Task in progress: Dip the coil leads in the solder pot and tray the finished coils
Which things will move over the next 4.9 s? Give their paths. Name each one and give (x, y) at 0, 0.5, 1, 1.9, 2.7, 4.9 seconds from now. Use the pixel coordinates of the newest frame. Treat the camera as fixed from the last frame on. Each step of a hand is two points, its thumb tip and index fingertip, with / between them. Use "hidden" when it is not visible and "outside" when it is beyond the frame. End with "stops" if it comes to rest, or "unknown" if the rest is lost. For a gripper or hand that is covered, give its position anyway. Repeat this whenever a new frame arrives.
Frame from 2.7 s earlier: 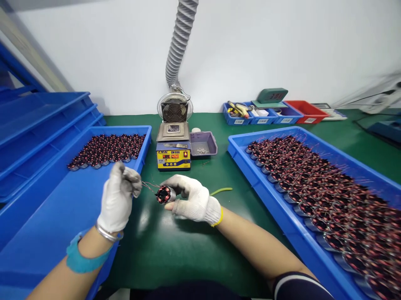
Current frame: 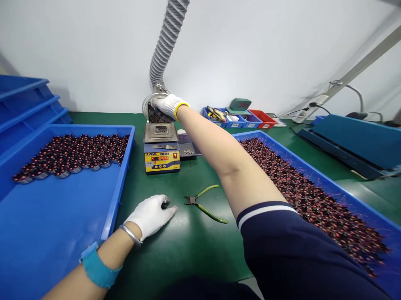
black coil with copper windings: hidden (197, 118) (236, 129) hidden hidden hidden
black coil with copper windings: hidden hidden hidden (47, 175) (118, 175) hidden
left hand: (175, 206)/(171, 202) (177, 206)/(171, 202) (175, 205)/(170, 201) (69, 163)/(57, 163) (135, 170)/(121, 176) (169, 204)/(162, 191)

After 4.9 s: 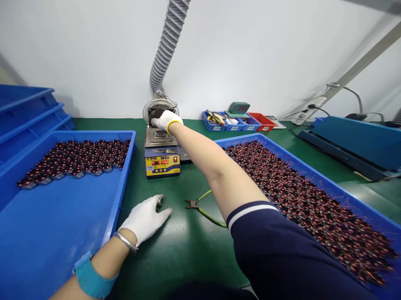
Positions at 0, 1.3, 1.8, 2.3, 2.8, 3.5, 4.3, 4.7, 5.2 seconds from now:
black coil with copper windings: hidden hidden (175, 113) (234, 129) hidden hidden hidden hidden hidden
pile of black and copper coils: (78, 159) (78, 159) (78, 159) (78, 159) (78, 159) (78, 159) (78, 159) (78, 159) (86, 154)
left hand: (169, 208)/(163, 195) (169, 208)/(162, 196) (170, 208)/(163, 195) (170, 209)/(162, 197) (170, 210)/(163, 198) (44, 181)/(29, 182) (55, 180)/(9, 177) unknown

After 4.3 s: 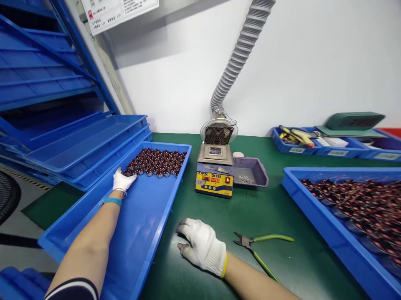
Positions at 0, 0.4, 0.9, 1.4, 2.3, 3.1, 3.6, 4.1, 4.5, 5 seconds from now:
pile of black and copper coils: (157, 163) (157, 163) (158, 164) (158, 164) (157, 178) (154, 188) (151, 195) (146, 196) (142, 198) (154, 196)
right hand: (182, 244)/(177, 231) (182, 246)/(178, 232) (181, 242)/(178, 230) (182, 237)/(178, 222) (176, 200)/(175, 197) (177, 200)/(177, 197) (175, 203)/(175, 198) (176, 200)/(177, 195) stops

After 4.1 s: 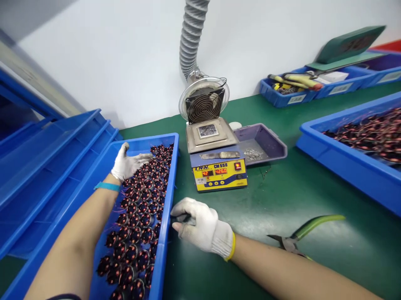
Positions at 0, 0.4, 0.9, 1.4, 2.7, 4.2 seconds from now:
black coil with copper windings: hidden hidden hidden hidden outside (261, 286)
pile of black and copper coils: (136, 221) (130, 230) (146, 217) (136, 240) (112, 272) (112, 272)
right hand: (175, 225)/(174, 217) (175, 223)/(174, 214) (175, 225)/(175, 216) (176, 220)/(176, 218) outside/(210, 299) outside/(241, 252)

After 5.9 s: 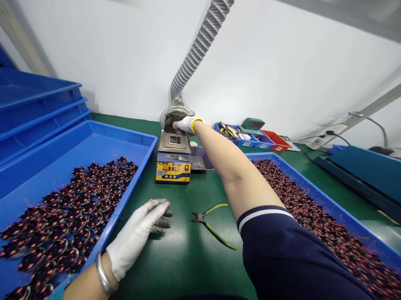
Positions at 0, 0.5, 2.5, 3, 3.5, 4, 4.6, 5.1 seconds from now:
black coil with copper windings: hidden (180, 122) (239, 165) hidden hidden hidden hidden hidden
black coil with copper windings: hidden hidden hidden hidden outside (53, 235) (190, 173) (173, 185)

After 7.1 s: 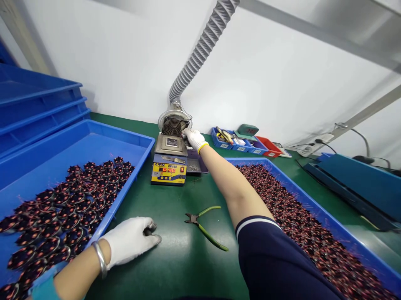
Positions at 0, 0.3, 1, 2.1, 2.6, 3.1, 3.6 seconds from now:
black coil with copper windings: (185, 134) (184, 133) (192, 134) (241, 179) (239, 178) hidden hidden
right hand: (183, 129)/(183, 136) (183, 129)/(183, 136) (198, 121)/(190, 128) (236, 182)/(238, 179) (238, 181)/(236, 178) (186, 232)/(177, 223) (139, 269)/(132, 261)

